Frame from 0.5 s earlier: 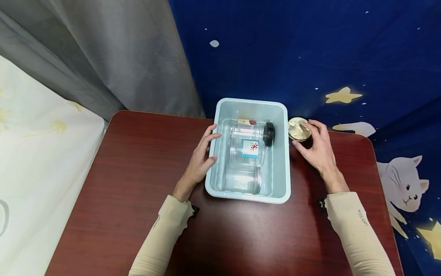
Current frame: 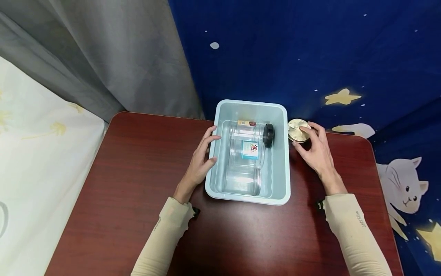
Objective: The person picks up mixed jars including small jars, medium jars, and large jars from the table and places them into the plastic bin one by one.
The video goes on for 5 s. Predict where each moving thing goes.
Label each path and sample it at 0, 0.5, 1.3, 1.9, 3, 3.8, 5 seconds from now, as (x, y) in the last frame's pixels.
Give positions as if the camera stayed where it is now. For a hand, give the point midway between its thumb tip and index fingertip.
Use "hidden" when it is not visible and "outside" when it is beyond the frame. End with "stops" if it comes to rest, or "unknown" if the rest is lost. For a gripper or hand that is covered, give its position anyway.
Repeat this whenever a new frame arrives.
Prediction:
clear jar with gold lid: (299, 133) (299, 133) (301, 134) (302, 134) (305, 135) (308, 130) (299, 121)
right hand: (294, 136) (294, 136) (297, 134) (298, 134) (303, 133) (307, 126) (295, 119)

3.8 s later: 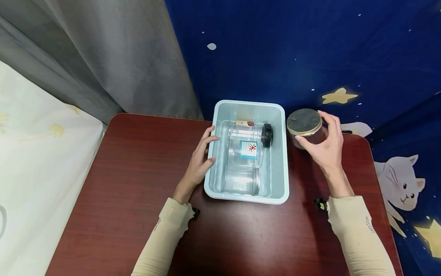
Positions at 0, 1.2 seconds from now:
clear jar with gold lid: (306, 129) (297, 120)
right hand: (305, 125) (293, 118)

